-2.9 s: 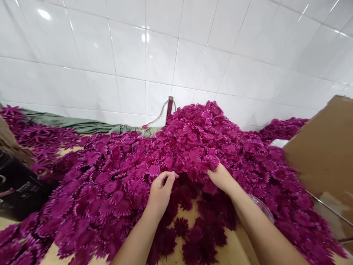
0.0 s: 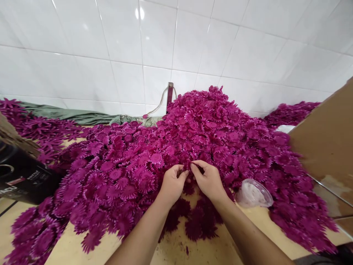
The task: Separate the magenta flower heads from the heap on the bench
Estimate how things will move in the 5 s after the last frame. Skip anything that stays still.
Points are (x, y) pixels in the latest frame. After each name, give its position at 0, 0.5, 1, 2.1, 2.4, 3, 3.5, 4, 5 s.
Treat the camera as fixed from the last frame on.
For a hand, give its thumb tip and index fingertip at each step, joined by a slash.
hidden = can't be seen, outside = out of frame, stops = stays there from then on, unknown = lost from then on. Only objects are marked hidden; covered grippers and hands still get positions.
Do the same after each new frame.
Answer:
magenta flower head stack: (186, 170) (183, 173) (190, 172) (192, 179) (185, 188) (194, 186) (197, 187) (189, 192) (184, 186)
left hand: (190, 172)/(189, 171) (190, 172)/(186, 177) (195, 177)/(193, 180) (200, 186)/(197, 188) (195, 186)/(191, 188) (201, 194)/(197, 195) (197, 190)/(195, 190) (194, 191)/(190, 190) (191, 188)/(186, 189)
right hand: (191, 165)/(187, 166) (192, 164)/(189, 158) (193, 170)/(189, 172) (200, 171)/(192, 172) (208, 170)/(203, 160) (202, 174)/(197, 176) (191, 186)/(188, 186) (210, 160)/(202, 161) (190, 179)/(187, 163)

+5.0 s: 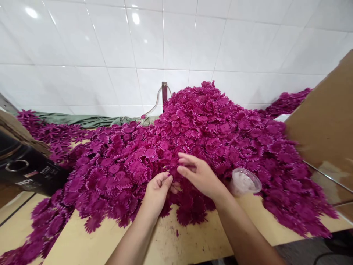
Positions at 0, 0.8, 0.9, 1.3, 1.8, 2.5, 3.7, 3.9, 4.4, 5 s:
magenta flower head stack: (172, 175) (178, 170) (180, 168) hidden hidden hidden hidden hidden hidden hidden
magenta flower head: hidden hidden hidden hidden hidden hidden (203, 177) (202, 177) (203, 186) (208, 177)
left hand: (177, 177)/(174, 178) (181, 170)/(183, 172) (178, 165)/(177, 168) (176, 156)/(172, 152) (193, 170)/(194, 172) (191, 162)/(194, 157) (196, 168)/(200, 169) (205, 177)/(207, 173) (186, 157)/(187, 161) (205, 176)/(208, 175)
right hand: (177, 169)/(177, 155) (183, 165)/(183, 166) (180, 173)/(180, 165) (188, 176)/(187, 175) (194, 169)/(192, 177) (203, 171)/(204, 186) (203, 179)/(204, 185) (202, 176)/(206, 187) (200, 188)/(201, 194) (208, 178)/(206, 181)

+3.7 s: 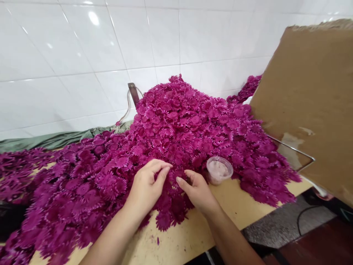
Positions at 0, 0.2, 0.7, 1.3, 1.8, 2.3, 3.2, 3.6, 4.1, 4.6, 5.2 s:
magenta flower head: (176, 175) (175, 175) (175, 185) (181, 175) (178, 177) (178, 187) (178, 178) (172, 175) hidden hidden hidden
left hand: (167, 168)/(172, 168) (177, 175)/(180, 170) (158, 158)/(160, 163) (178, 175)/(181, 173) (182, 177)/(185, 173) (149, 152)/(152, 154) (178, 175)/(180, 179) (171, 169)/(170, 173) (163, 164)/(165, 166) (172, 172)/(168, 177) (172, 167)/(165, 182)
right hand: (176, 178)/(179, 183) (175, 175)/(181, 185) (171, 189)/(175, 195) (180, 176)/(180, 179) (181, 171)/(185, 184) (176, 187)/(179, 193) (180, 176)/(184, 186) (175, 177)/(178, 186) (172, 167)/(175, 154) (168, 183)/(170, 170) (168, 175)/(172, 173)

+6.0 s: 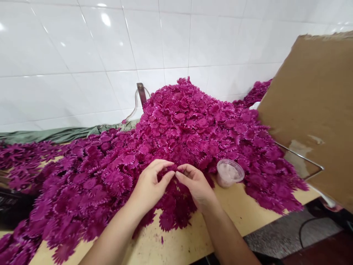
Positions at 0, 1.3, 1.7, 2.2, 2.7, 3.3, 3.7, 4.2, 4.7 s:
magenta flower head: (173, 169) (172, 171) (175, 170) (148, 180) (163, 173) (160, 178) (160, 173) (164, 174) (164, 172)
left hand: (171, 171)/(175, 166) (177, 171)/(167, 179) (174, 169)/(165, 181) (157, 180)/(150, 185) (166, 169)/(157, 183) (166, 176)/(159, 184) (164, 176)/(165, 177) (167, 177)/(168, 175) (167, 167)/(157, 180)
right hand: (176, 174)/(179, 172) (174, 174)/(177, 167) (178, 171)/(180, 173) (187, 152)/(187, 155) (162, 178)/(166, 178) (180, 157)/(179, 160) (180, 157)/(179, 150) (173, 173)/(172, 173) (164, 178)/(166, 180)

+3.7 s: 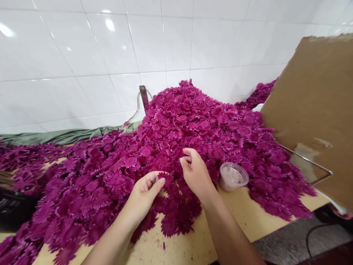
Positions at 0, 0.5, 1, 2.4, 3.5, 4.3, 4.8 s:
magenta flower head stack: hidden hidden hidden hidden hidden (96, 154) (156, 175)
left hand: (166, 179)/(167, 180) (170, 180)/(170, 177) (170, 170)/(159, 183) (170, 180)/(168, 175) (108, 164)/(116, 159) (99, 156)/(101, 155) (148, 172)/(156, 170)
right hand: (183, 159)/(181, 153) (176, 175)/(174, 176) (167, 181)/(168, 183) (169, 183)/(171, 177) (183, 178)/(181, 174) (182, 188)/(179, 187) (159, 164)/(155, 173)

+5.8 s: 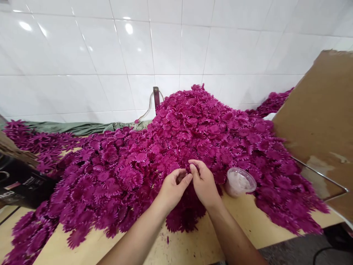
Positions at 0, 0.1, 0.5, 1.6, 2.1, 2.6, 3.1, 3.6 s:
magenta flower head stack: (186, 171) (189, 169) (184, 173) (175, 173) (180, 171) (171, 172) (168, 173) (171, 171)
left hand: (192, 176)/(190, 170) (188, 174)/(189, 168) (184, 172)/(187, 171) (177, 173)/(171, 181) (181, 167)/(175, 178) (178, 173)/(172, 181) (169, 167)/(166, 181) (173, 173)/(165, 182)
right hand: (192, 165)/(188, 162) (190, 170)/(188, 162) (186, 176)/(185, 163) (203, 150)/(201, 141) (177, 177)/(177, 170) (191, 154)/(186, 154) (168, 177)/(170, 178) (172, 172)/(171, 172)

